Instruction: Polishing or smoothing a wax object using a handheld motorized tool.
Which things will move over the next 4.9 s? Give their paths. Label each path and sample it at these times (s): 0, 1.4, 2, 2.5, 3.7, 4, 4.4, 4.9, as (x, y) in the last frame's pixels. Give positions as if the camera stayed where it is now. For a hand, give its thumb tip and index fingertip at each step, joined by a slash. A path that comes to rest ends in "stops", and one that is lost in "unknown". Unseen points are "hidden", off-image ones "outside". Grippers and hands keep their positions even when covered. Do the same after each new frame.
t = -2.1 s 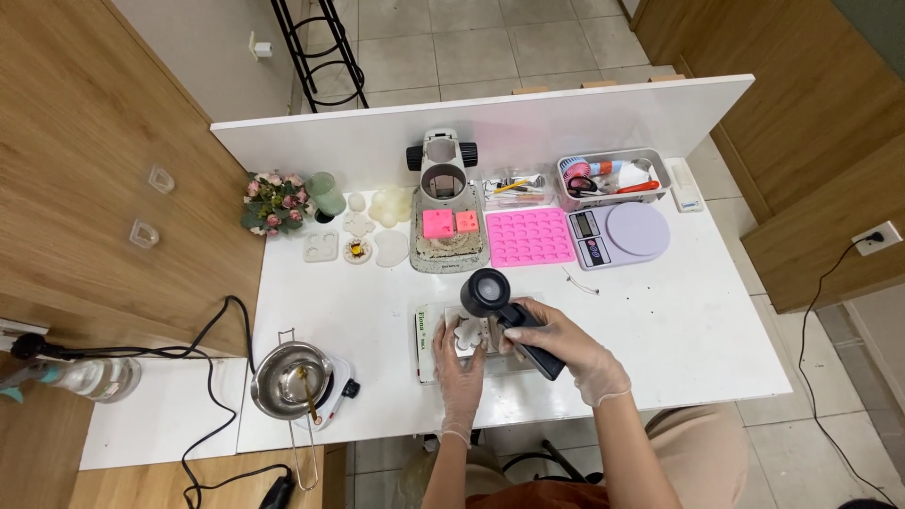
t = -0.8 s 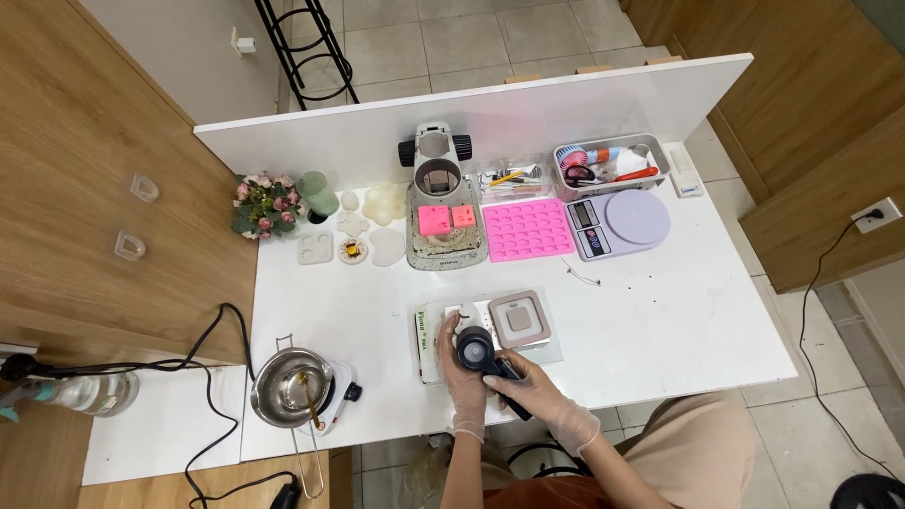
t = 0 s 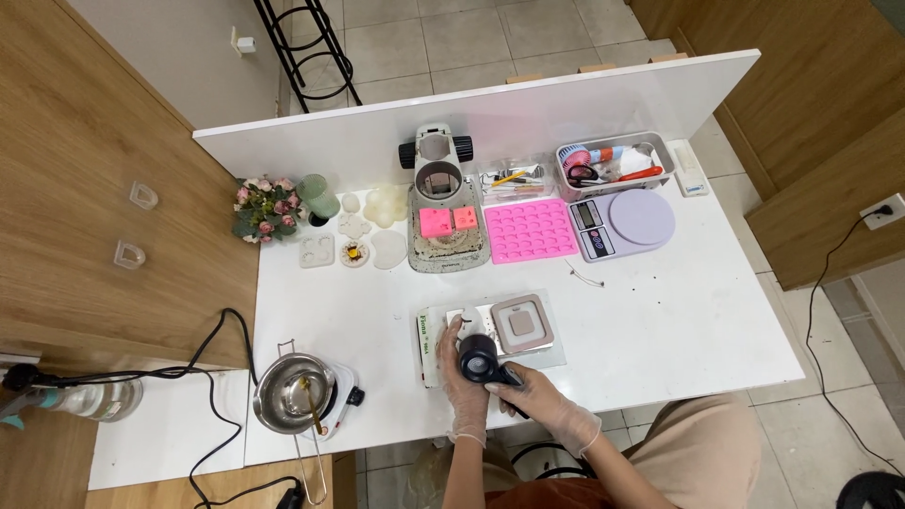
left hand: (490, 354)/(462, 321) (462, 340)/(465, 322) (483, 348)/(462, 321) stops

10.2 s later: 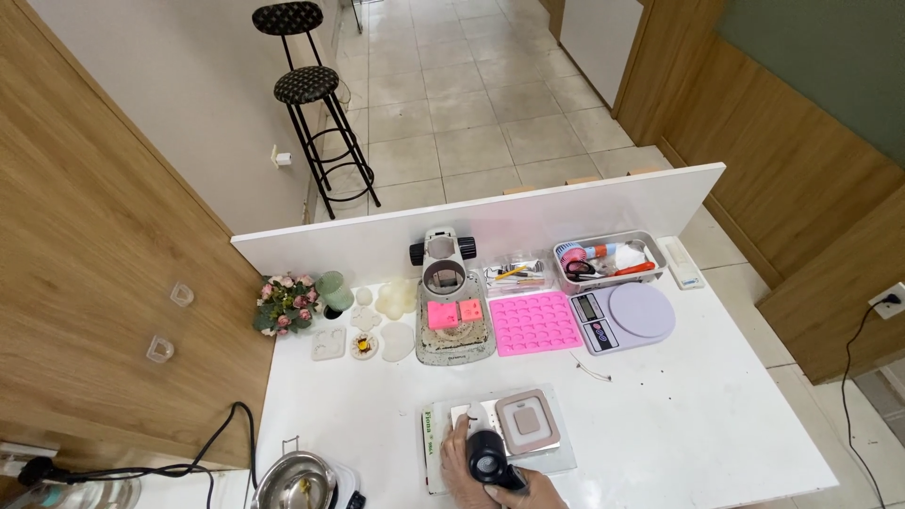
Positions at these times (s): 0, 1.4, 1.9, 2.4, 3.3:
left hand: (493, 450)/(462, 415) (495, 451)/(462, 419) (481, 440)/(460, 421) (499, 460)/(464, 422) (507, 463)/(465, 421)

